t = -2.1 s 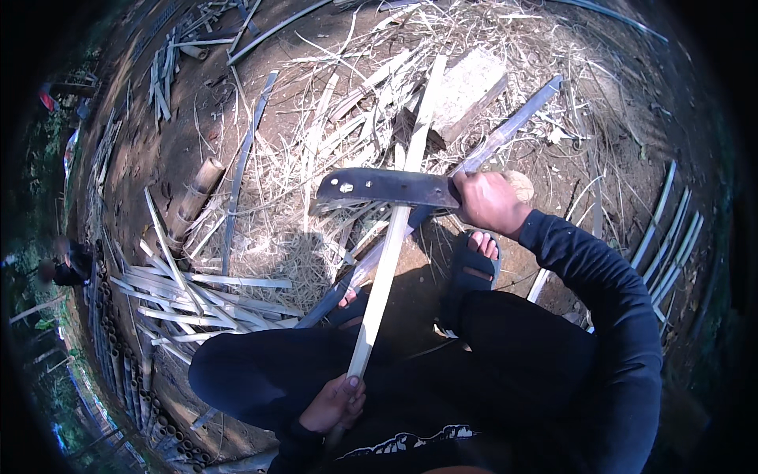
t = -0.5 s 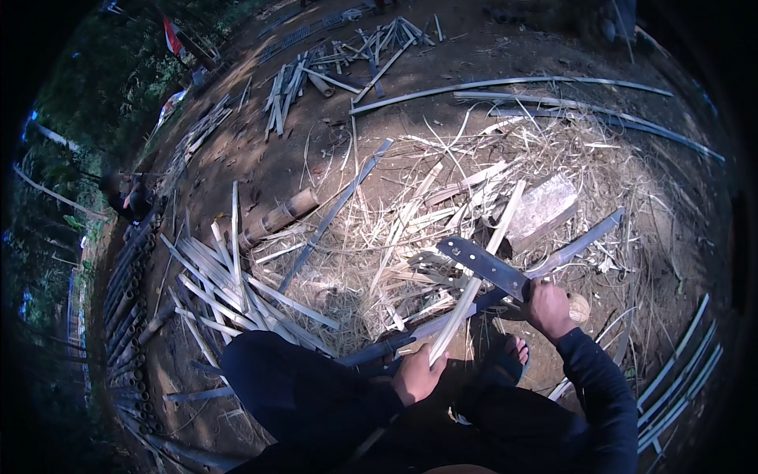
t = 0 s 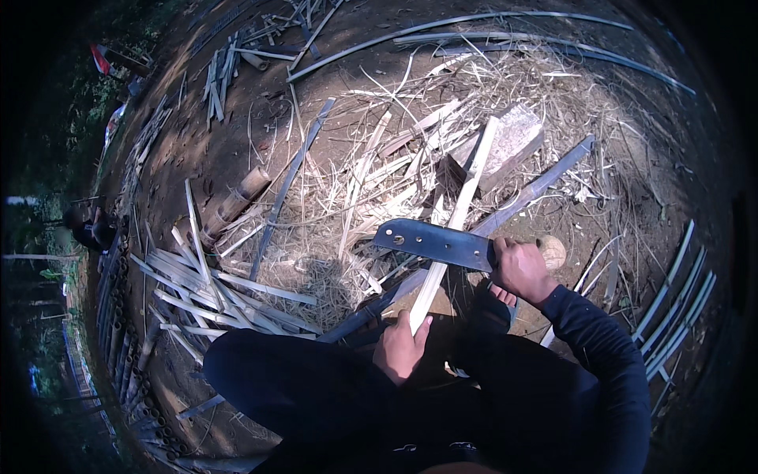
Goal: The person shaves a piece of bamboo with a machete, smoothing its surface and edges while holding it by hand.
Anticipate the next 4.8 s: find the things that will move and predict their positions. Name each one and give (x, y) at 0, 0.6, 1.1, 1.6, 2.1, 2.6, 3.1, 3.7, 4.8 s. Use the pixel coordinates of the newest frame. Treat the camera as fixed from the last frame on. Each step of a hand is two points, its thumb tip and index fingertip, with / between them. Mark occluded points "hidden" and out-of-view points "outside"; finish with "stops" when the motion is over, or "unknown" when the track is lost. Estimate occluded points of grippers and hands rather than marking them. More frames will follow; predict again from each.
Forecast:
machete with dark blade: (456, 248) (512, 178) (489, 181) (519, 154) (529, 151) (511, 167) (512, 173) (509, 162) (527, 145)
flat bamboo strip: (441, 263) (461, 254) (448, 247) (452, 252) (443, 253) (449, 251) (453, 257) stops
left hand: (430, 319)/(409, 325) (435, 328)/(416, 334) (427, 321)/(412, 328) (430, 325)/(413, 334) (426, 323)/(409, 332) (430, 328)/(416, 335) (422, 355)/(411, 359) stops
right hand: (502, 263)/(504, 250) (541, 199)/(546, 197) (522, 198)/(528, 199) (548, 169)/(552, 176) (549, 172)/(559, 179) (536, 184)/(543, 190) (539, 188)/(546, 195) (536, 182)/(541, 187) (547, 165)/(551, 171)

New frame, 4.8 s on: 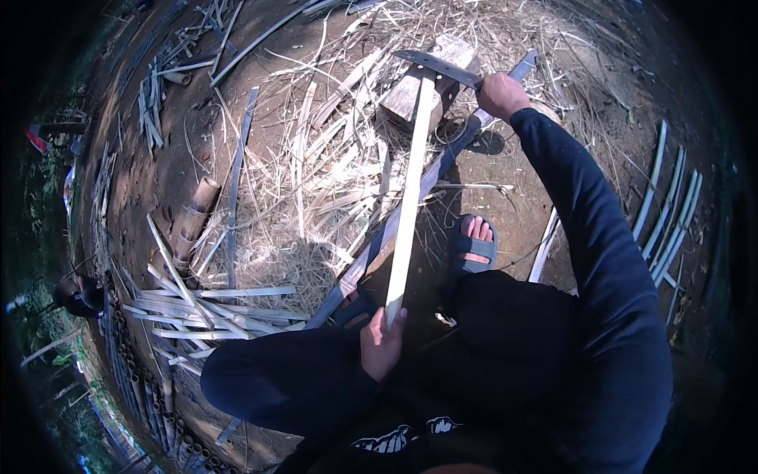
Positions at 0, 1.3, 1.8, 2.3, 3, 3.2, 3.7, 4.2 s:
machete with dark blade: (458, 75) (423, 91) (409, 127) (442, 109) (446, 103) (426, 155) (439, 130) (390, 214)
flat bamboo strip: (410, 204) (401, 216) (402, 208) (404, 204) (402, 199) (397, 201) (401, 200) (395, 189)
left hand: (405, 312)/(400, 322) (367, 245)/(409, 273) (387, 302)/(389, 326) (395, 303)/(395, 310) (384, 304)/(386, 329) (381, 304)/(384, 330) (379, 302)/(385, 331) (378, 309)/(375, 315)
right hand: (485, 89)/(492, 94) (414, 119)/(437, 133) (445, 152)/(461, 146) (475, 133)/(485, 139) (475, 124)/(486, 131) (468, 156)/(471, 147) (473, 145)/(484, 145) (438, 208)/(441, 197)

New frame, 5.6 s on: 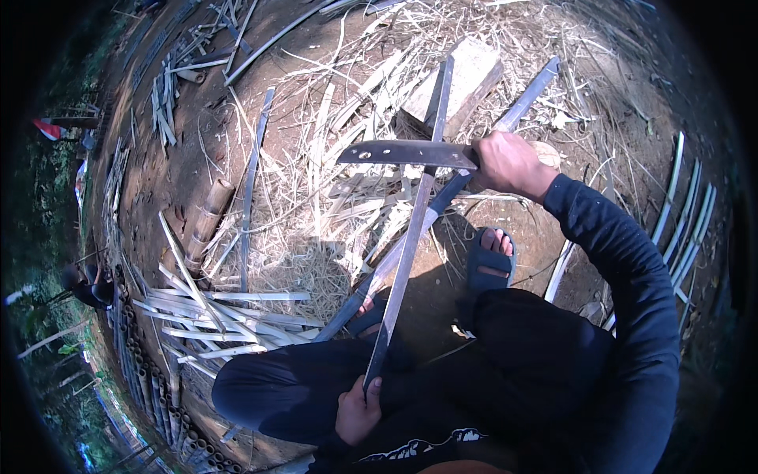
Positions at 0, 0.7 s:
machete with dark blade: (432, 154) (471, 82)
right hand: (480, 163)/(491, 161) (502, 87)/(511, 90)

